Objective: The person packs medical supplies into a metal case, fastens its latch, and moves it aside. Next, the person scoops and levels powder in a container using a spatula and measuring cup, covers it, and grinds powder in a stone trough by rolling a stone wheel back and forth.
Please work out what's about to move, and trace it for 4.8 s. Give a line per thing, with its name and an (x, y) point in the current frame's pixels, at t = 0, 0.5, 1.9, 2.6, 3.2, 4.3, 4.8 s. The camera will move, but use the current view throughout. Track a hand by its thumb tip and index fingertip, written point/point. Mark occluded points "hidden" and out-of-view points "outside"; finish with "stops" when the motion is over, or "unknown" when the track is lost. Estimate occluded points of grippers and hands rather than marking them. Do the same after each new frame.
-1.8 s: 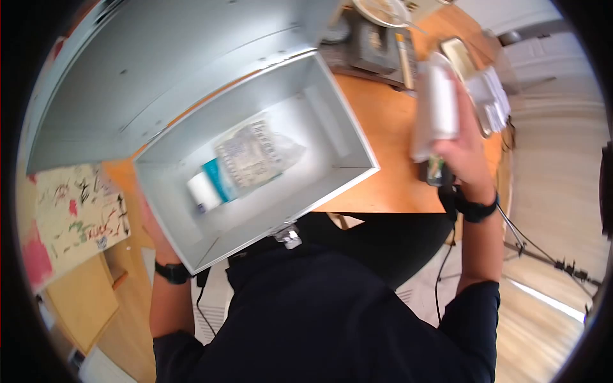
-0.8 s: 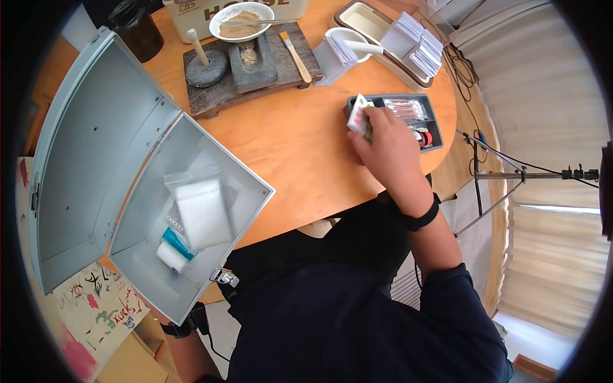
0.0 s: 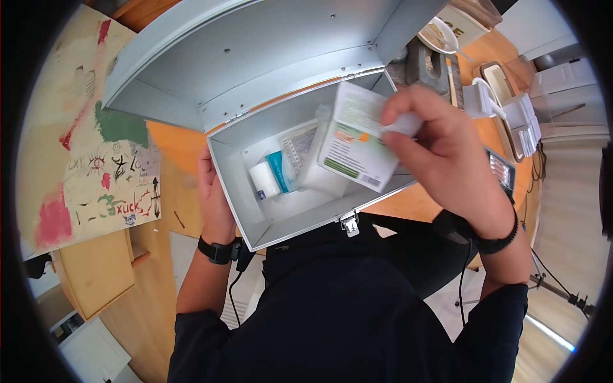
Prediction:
green and white flat packets: (362, 136) (463, 198) (485, 143) (300, 177) hidden (328, 163) (328, 163)
white tape roll: hidden (521, 169) hidden hidden hidden (480, 158) (427, 152)
small green and white box: hidden (525, 172) hidden hidden hidden hidden (473, 160)
left hand: (213, 161)/(225, 141) (223, 171)/(233, 155) (214, 176)/(235, 162) (231, 168)/(232, 149) (253, 188)/(248, 170) (261, 193)/(259, 175) (263, 196)/(263, 178)
right hand: (392, 139)/(387, 125) (433, 202)/(439, 200) (509, 159)/(509, 145) (346, 176)/(329, 163) (379, 196)/(357, 163) (479, 173)/(486, 170) (485, 174)/(486, 166)

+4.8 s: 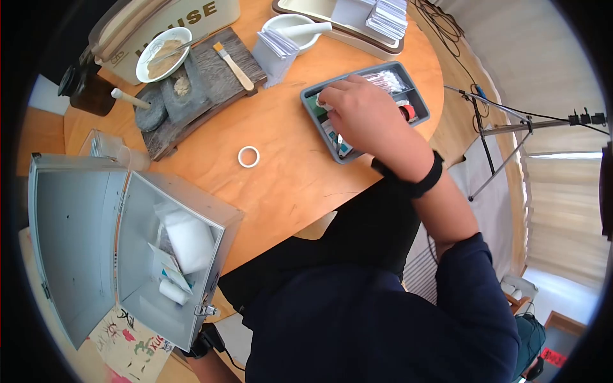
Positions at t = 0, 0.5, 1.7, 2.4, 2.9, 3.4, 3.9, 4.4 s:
small green and white box: (319, 107) (326, 91) (244, 131) stops
orange-handled scissors: (320, 135) (320, 135) (340, 134) (273, 188) (279, 169) stops
white and teal wipe sachets: (340, 144) (340, 144) (341, 142) (269, 191) (268, 185) (269, 181) (273, 186) (273, 186)
left hand: (184, 292)/(176, 279) (183, 329)/(173, 319) (200, 304)/(193, 292) (194, 298)/(188, 285) (190, 274)/(185, 256) unknown
right hand: (336, 114)/(330, 106) (326, 106)/(327, 86) (343, 127)/(340, 123) (283, 187)/(278, 174) (282, 206)/(298, 204) (286, 210)/(304, 208) (485, 169)/(456, 175) (493, 170)/(477, 174)

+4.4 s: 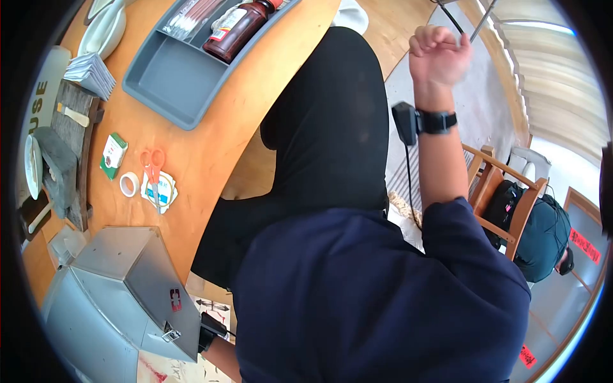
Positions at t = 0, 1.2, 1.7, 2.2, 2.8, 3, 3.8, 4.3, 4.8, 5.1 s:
bag of brown cotton swabs: (195, 14) (205, 6) (204, 6) (205, 4) outside outside (106, 154) (104, 155) (93, 134) (133, 177)
bag of wooden cotton swabs: hidden hidden hidden hidden hidden hidden (145, 140) (135, 155) (137, 165) (137, 165)
left hand: (199, 287)/(195, 273) (201, 265)/(196, 252) (213, 289)/(208, 277) (223, 299)/(218, 288) (230, 306)/(224, 295) (214, 287)/(207, 275) (194, 279)/(188, 268) (189, 271)/(185, 261) (187, 250)/(185, 239) (184, 242)/(183, 231)
right hand: (462, 34)/(436, 42) (219, 6)/outside (213, 1)/outside (216, 4)/outside (220, 0)/outside outside (99, 175)/(101, 149) (89, 175)/(95, 159) (79, 154)/(79, 145) (114, 174)/(101, 178)

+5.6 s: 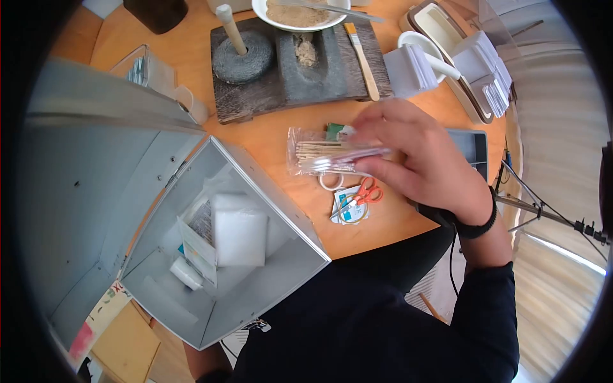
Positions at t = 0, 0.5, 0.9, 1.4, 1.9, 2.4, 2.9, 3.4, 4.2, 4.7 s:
bag of brown cotton swabs: (347, 158) (327, 147) stops
brown bottle with red cap: (467, 186) (467, 186) (464, 185) (468, 189) (465, 186) (464, 184) (459, 180) (470, 162) (389, 115) (389, 115)
gray divided tray: (466, 155) (466, 155) (466, 155) (466, 155) (466, 155) (466, 155) (466, 155) (466, 155) (466, 155) (454, 173)
crumpled whitish wad: hidden hidden hidden hidden hidden hidden hidden (486, 208) (460, 174) (471, 179)
left hand: (230, 226)/(234, 216) (300, 196)/(307, 187) (311, 192)/(318, 184) (300, 205)/(309, 194) (310, 201)/(320, 191) (317, 194)/(328, 186) (322, 188)/(333, 181) (280, 194)/(290, 185) (331, 183)/(342, 178) (329, 175)/(341, 170)
right hand: (371, 166)/(366, 140) (495, 169)/(497, 162) (483, 192)/(483, 183) (489, 203)/(493, 195) (489, 190)/(492, 187) (492, 184)/(492, 177) (481, 192)/(480, 177) (495, 176)/(504, 166) (474, 183)/(474, 175) (454, 210)/(458, 203)

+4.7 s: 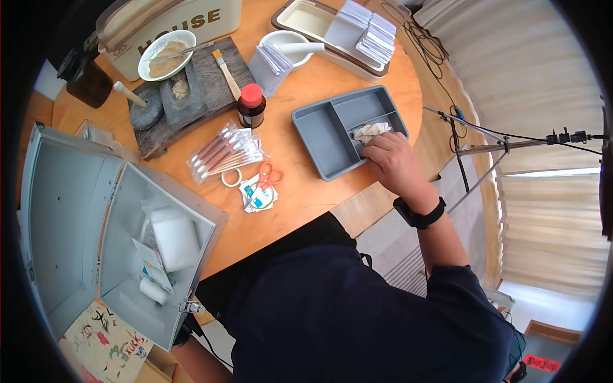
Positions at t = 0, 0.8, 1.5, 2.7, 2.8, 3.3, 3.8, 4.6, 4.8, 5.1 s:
gray divided tray: (349, 130) (361, 125) (352, 123) stops
right hand: (369, 164)/(367, 155) (383, 155)/(380, 150) (287, 214)/(301, 218) (279, 213)/(300, 216) (278, 213)/(300, 216) (277, 212)/(299, 217) (276, 212)/(299, 217) (275, 211)/(292, 216) stops

